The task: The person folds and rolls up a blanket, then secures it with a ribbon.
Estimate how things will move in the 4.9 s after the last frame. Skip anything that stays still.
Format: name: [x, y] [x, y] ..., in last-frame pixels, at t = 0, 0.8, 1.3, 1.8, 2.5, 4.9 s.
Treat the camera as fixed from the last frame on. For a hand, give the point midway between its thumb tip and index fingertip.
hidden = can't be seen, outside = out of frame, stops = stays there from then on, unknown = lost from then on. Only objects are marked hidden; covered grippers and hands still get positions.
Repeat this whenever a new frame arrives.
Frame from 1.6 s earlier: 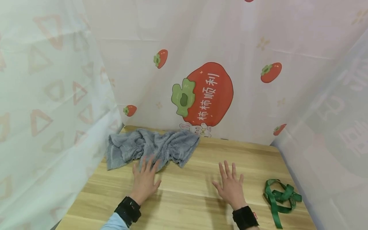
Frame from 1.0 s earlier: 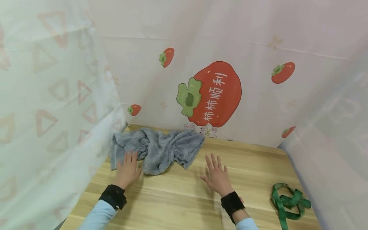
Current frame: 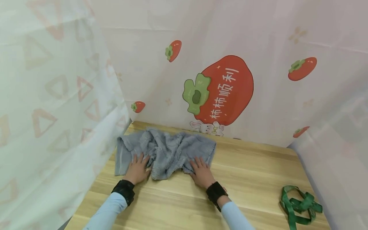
gray checkered fleece blanket: [167, 153] [182, 199] [185, 207] [187, 208] [191, 197] [190, 191]
left hand: [146, 164] [131, 214] [129, 215] [120, 202] [122, 149] [124, 201]
right hand: [188, 168] outside unknown

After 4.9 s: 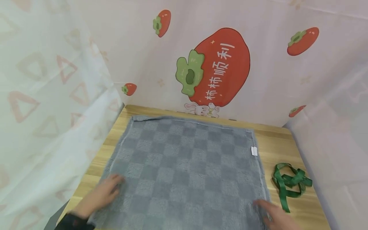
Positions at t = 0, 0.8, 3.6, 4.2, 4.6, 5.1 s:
gray checkered fleece blanket: [185, 174] [188, 162] [190, 165] [192, 149] stops
left hand: [120, 186] [142, 121] [83, 173] [120, 113] [134, 117] [146, 138]
right hand: [252, 205] [236, 149] [291, 206] [267, 138] [251, 132] [229, 150]

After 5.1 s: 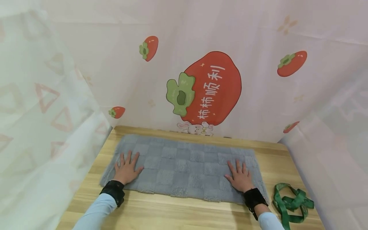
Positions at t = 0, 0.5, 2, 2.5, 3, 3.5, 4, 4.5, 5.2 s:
gray checkered fleece blanket: [185, 169] [184, 168] [187, 178] [196, 186] [195, 190] [192, 187] [198, 189] [193, 189] [187, 190]
left hand: [137, 160] [140, 167] [137, 183] [141, 169] [161, 176] [173, 189] [176, 168] [176, 164] [170, 195]
right hand: [225, 170] [222, 174] [239, 197] [237, 228] [224, 196] [193, 176] [201, 188] [196, 180] [203, 181]

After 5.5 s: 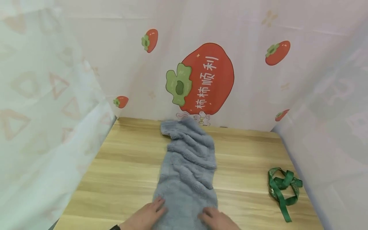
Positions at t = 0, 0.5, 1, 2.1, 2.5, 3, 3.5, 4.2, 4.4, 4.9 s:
gray checkered fleece blanket: [187, 174] [187, 175] [189, 172] [183, 193] [187, 172] [186, 159] stops
left hand: [163, 219] [162, 217] [157, 215] [134, 226] [148, 159] [159, 127] [163, 132] [172, 138] [172, 140] [173, 187]

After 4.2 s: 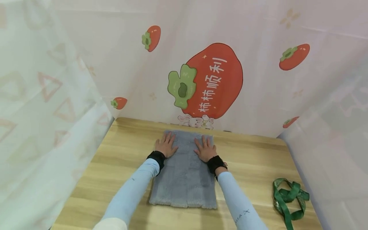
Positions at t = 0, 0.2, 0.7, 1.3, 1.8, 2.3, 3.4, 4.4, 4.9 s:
gray checkered fleece blanket: [185, 169] [185, 169] [186, 169] [186, 169] [186, 168] [188, 181] [189, 178] [187, 190] [186, 185]
left hand: [173, 142] [172, 145] [173, 197] [167, 190] [167, 191] unknown
right hand: [192, 145] [193, 148] [186, 197] [189, 194] [190, 191] [198, 212] [195, 207] [203, 196] [201, 189]

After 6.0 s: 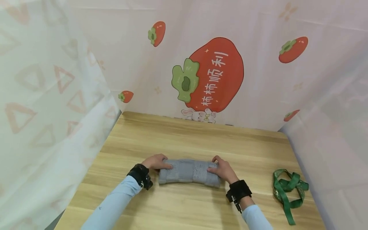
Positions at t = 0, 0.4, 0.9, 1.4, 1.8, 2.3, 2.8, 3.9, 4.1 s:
gray checkered fleece blanket: [189, 172] [190, 172] [189, 172] [194, 177] [193, 165] [194, 165] [198, 164] [195, 166] [195, 166]
left hand: [167, 166] [183, 169] [184, 174] [183, 178] [184, 168] [184, 168] [185, 169] [186, 179] [185, 178]
right hand: [206, 167] [197, 167] [194, 173] [200, 166] [195, 157] [197, 157] [218, 167] [189, 148] [189, 148]

